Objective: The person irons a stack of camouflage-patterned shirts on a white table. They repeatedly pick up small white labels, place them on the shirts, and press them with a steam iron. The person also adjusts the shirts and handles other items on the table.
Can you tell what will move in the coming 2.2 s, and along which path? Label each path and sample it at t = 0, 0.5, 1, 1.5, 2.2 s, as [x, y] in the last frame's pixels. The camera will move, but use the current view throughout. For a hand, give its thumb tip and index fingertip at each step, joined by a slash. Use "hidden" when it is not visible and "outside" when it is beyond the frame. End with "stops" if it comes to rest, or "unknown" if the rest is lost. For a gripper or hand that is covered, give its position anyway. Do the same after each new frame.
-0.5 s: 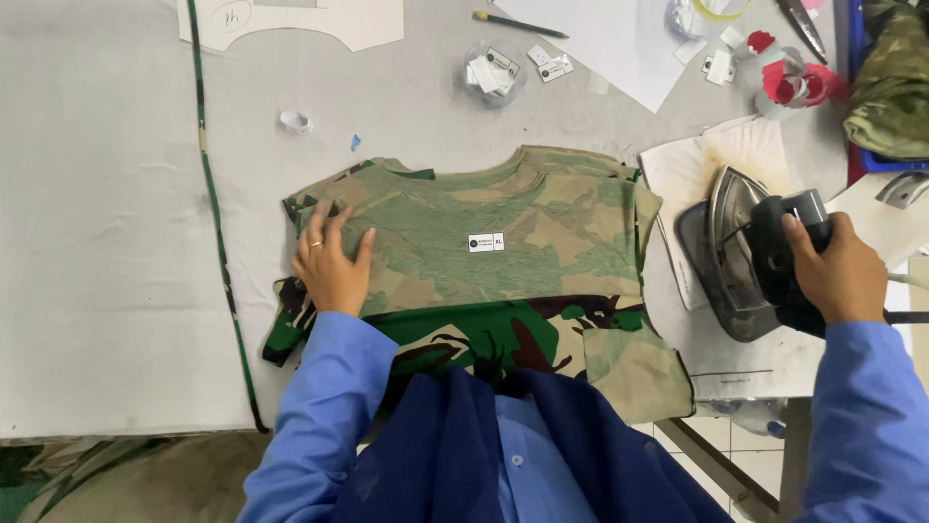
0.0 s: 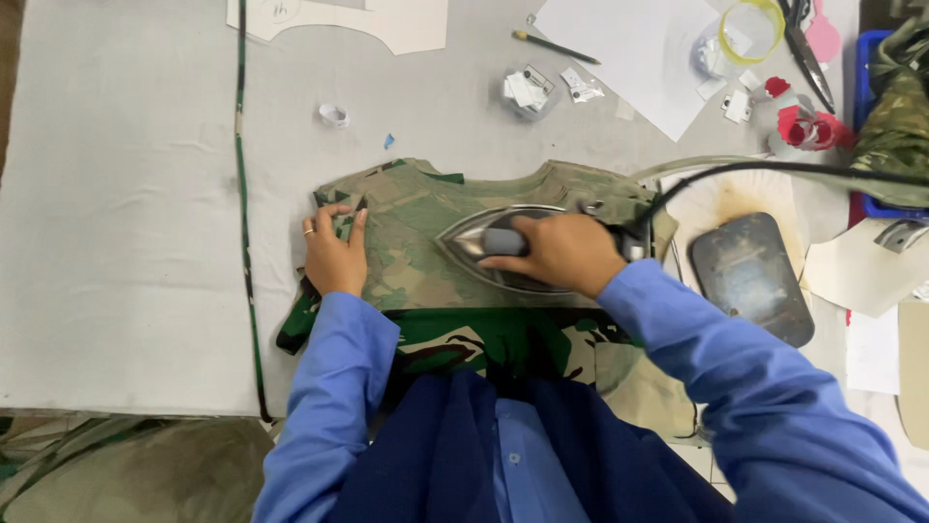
steam iron with black handle: [530, 250] [730, 264] [790, 299] stops
camouflage shirt: [486, 331] [486, 331] [486, 331] [497, 339] [507, 296]
left hand: [363, 211]/[347, 213] [359, 213]/[345, 217] [455, 289]/[452, 270] [439, 325]/[443, 326] [394, 214]/[382, 211]
right hand: [486, 267]/[527, 243] [720, 233]/[751, 241] [542, 344]/[556, 312] [541, 363]/[542, 335] [635, 221]/[645, 211]

